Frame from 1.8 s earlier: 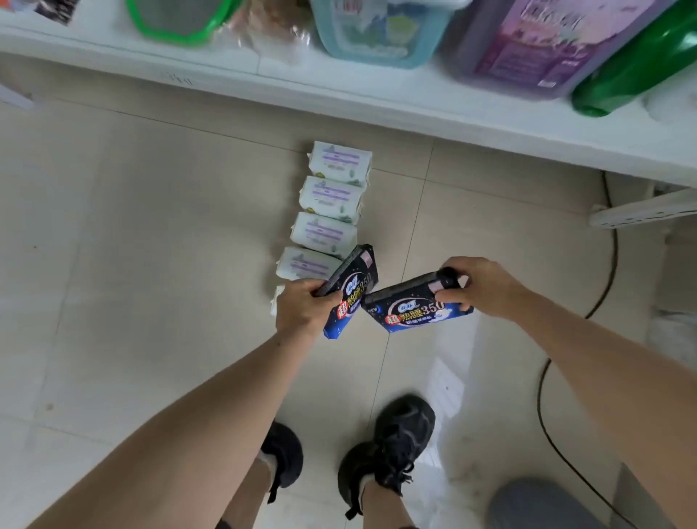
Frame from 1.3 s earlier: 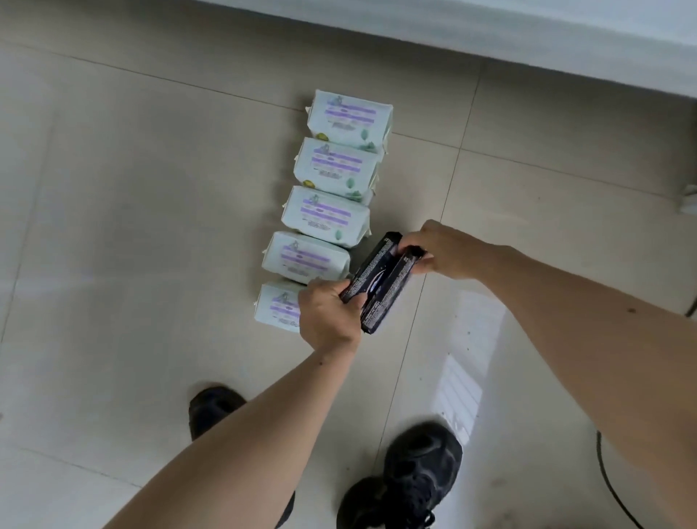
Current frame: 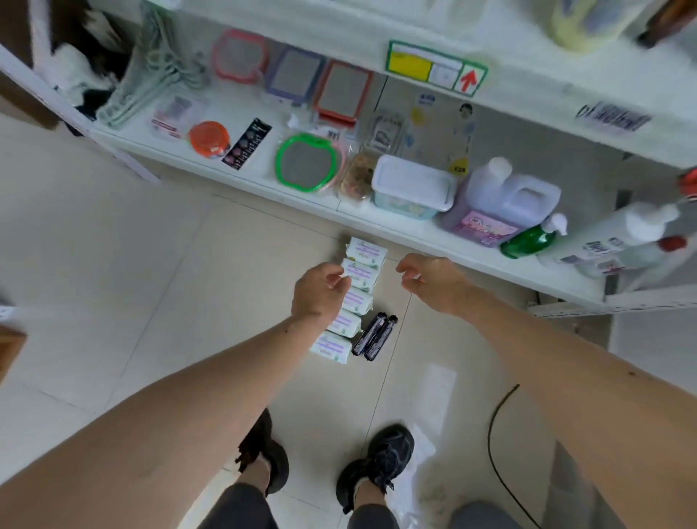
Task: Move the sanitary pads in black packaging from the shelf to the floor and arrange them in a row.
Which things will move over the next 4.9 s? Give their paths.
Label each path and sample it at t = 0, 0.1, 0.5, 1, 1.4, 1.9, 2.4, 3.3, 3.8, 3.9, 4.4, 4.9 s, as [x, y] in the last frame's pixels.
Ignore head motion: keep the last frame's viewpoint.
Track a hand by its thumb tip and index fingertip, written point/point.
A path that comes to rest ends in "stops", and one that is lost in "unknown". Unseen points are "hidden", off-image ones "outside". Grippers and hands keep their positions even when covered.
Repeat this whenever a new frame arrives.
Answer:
left hand: [346, 277]/[343, 271] [329, 259]/[329, 255] [168, 146]/[179, 138] outside outside outside outside outside outside outside outside outside
right hand: [407, 276]/[398, 270] [402, 260]/[391, 254] [277, 165]/[265, 158] outside outside outside outside outside outside outside outside outside

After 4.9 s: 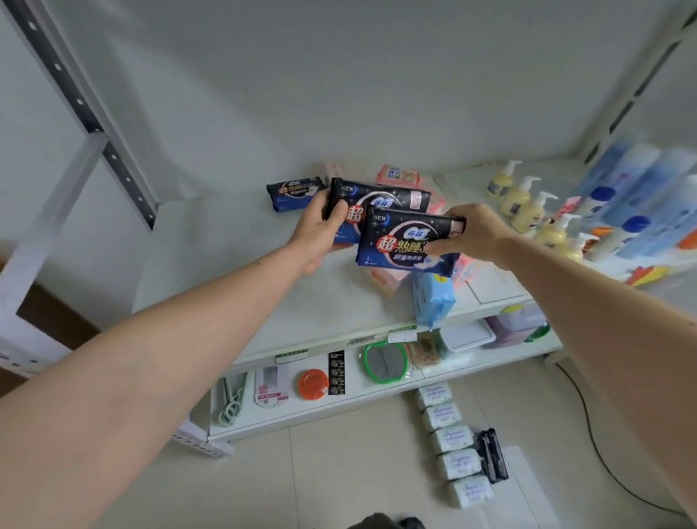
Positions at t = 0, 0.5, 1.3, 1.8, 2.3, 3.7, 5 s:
black sanitary pad pack: [378, 205] [593, 282] [614, 388] [576, 442] [523, 491] [511, 497] [511, 497]
black sanitary pad pack: [409, 241] [620, 326] [629, 418] [592, 464] [535, 505] [523, 507] [523, 507]
left hand: [345, 204]/[343, 193] [556, 278]/[556, 273] [590, 370]/[563, 377] [552, 427]/[535, 439] [501, 490]/[509, 498] [537, 438]/[536, 438] [340, 281]/[329, 280]
right hand: [428, 254]/[438, 237] [644, 342]/[648, 321] [641, 426]/[652, 403] [604, 468]/[589, 436] [542, 501]/[529, 477] [566, 427]/[551, 408] [375, 237]/[368, 226]

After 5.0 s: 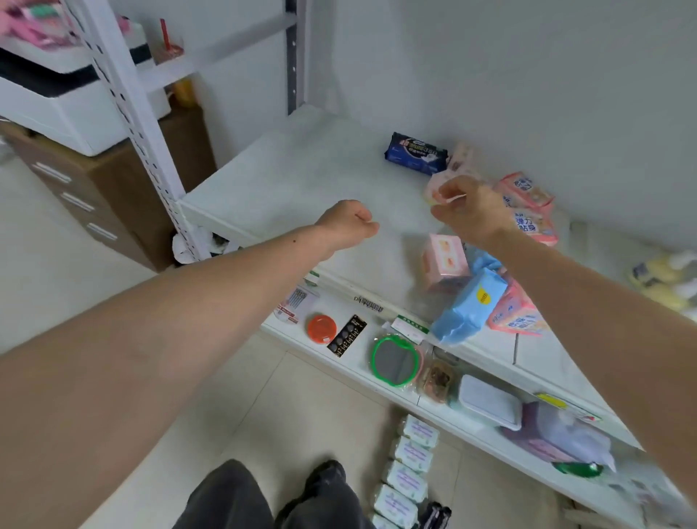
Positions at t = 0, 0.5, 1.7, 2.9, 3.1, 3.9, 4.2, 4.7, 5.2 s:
black sanitary pad pack: [416, 154] [403, 149] [385, 167] [376, 188] [375, 208] [506, 504] outside outside outside
left hand: [378, 226]/[371, 222] [352, 188]/[341, 182] [340, 179]/[328, 173] [354, 178]/[348, 179] [350, 198]/[343, 197] [489, 484]/[478, 437] outside outside outside
right hand: [438, 207]/[441, 194] [417, 166]/[426, 155] [380, 178]/[394, 161] [402, 197]/[406, 186] [402, 221]/[408, 206] [540, 523]/[550, 493] outside outside outside

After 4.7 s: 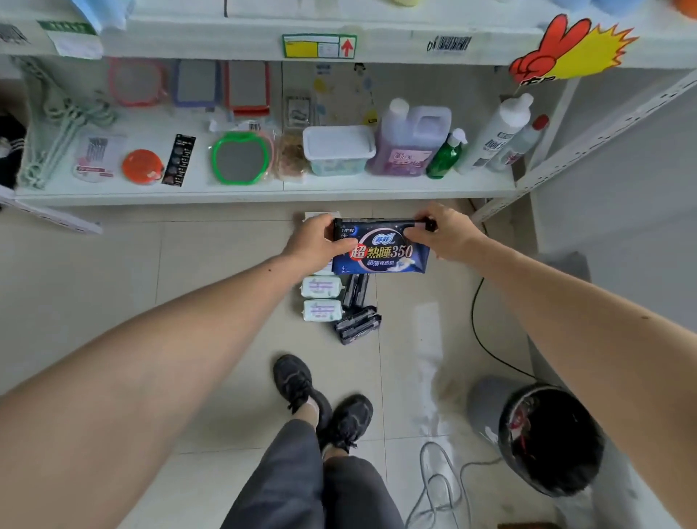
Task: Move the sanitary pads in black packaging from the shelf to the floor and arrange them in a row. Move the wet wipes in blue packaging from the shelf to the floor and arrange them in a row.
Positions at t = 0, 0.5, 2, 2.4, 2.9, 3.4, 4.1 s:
black sanitary pad pack: [381, 247] [387, 256] [377, 282] stops
blue wet wipes pack: [103, 11] [103, 11] [103, 11] [103, 11] [103, 11] [103, 11] outside
left hand: [358, 244]/[345, 230] [374, 252]/[363, 263] [368, 261]/[367, 264] [350, 228]/[351, 227] [208, 165]/[209, 163] outside outside
right hand: [406, 231]/[415, 222] [402, 236]/[408, 240] [385, 246]/[386, 246] [370, 220]/[368, 219] [259, 164]/[249, 164] outside outside

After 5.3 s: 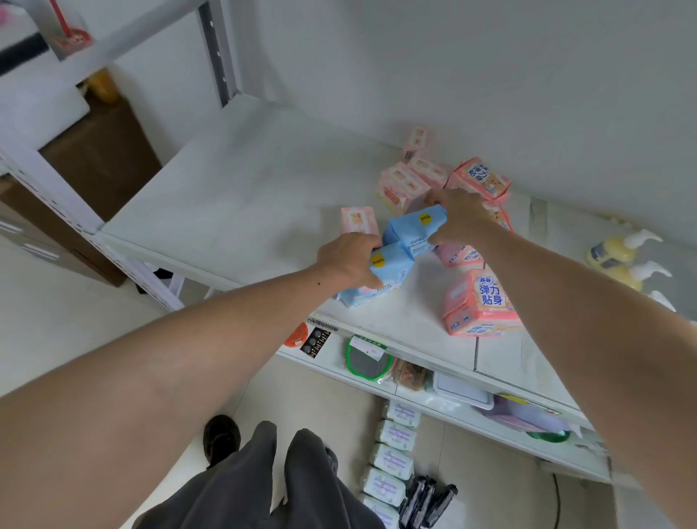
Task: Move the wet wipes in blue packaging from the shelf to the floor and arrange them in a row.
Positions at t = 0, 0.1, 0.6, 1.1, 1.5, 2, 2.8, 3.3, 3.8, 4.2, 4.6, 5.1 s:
blue wet wipes pack: [378, 273] [379, 273] [369, 274] [374, 280] [365, 378] outside outside outside [464, 477] [440, 455] [436, 458] [436, 462]
blue wet wipes pack: [415, 229] [413, 231] [415, 223] [441, 207] [430, 319] outside outside outside [477, 458] [450, 438] [446, 442] [447, 446]
left hand: [381, 282]/[378, 253] [381, 291]/[378, 252] [360, 291]/[362, 253] [359, 301]/[364, 257] [338, 404]/[348, 344] outside outside outside [463, 486]/[465, 447] [438, 461]/[438, 432] [435, 468]/[436, 434] [438, 467]/[438, 432]
right hand: [428, 243]/[431, 208] [430, 256]/[422, 215] [428, 235]/[421, 204] [452, 226]/[465, 195] [437, 356]/[457, 316] outside outside outside [477, 497]/[486, 456] [450, 472]/[456, 438] [443, 477]/[452, 437] [451, 479]/[457, 442]

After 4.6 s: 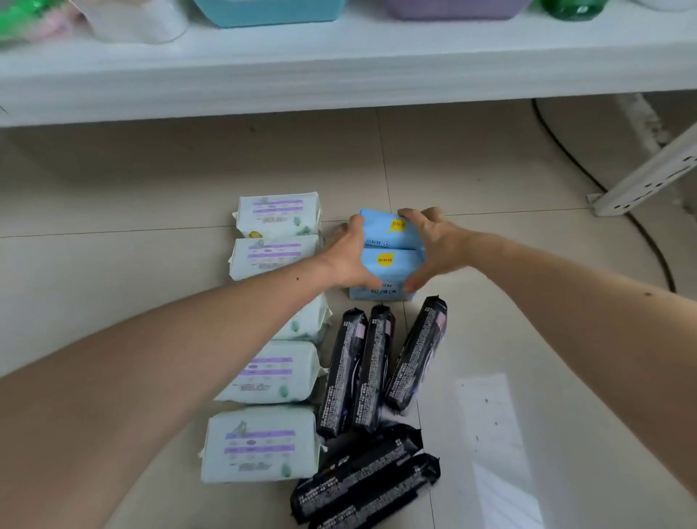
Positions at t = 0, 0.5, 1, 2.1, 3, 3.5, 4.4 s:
black sanitary pad pack: [342, 371] [342, 371] [342, 371] [398, 317] [390, 304] stops
black sanitary pad pack: [374, 368] [374, 368] [374, 368] [401, 339] [406, 332] stops
black sanitary pad pack: [355, 471] [355, 471] [355, 471] [355, 471] [360, 474] [419, 393] [419, 401]
black sanitary pad pack: [374, 497] [374, 497] [374, 497] [374, 497] [377, 508] [423, 433] [426, 443]
black sanitary pad pack: [416, 353] [416, 353] [416, 355] [420, 361] [426, 374] [426, 367] [430, 368]
left hand: [381, 282]/[361, 219] [380, 273]/[360, 207] [400, 346]/[368, 286] [426, 330]/[442, 295] [379, 389]/[386, 376] [386, 375]/[388, 369] [387, 315]/[391, 303]
right hand: [405, 291]/[398, 213] [416, 279]/[407, 204] [433, 339]/[413, 302] [455, 358]/[462, 328] [421, 479]/[390, 429] [468, 414]/[456, 370] [456, 341]/[454, 294]

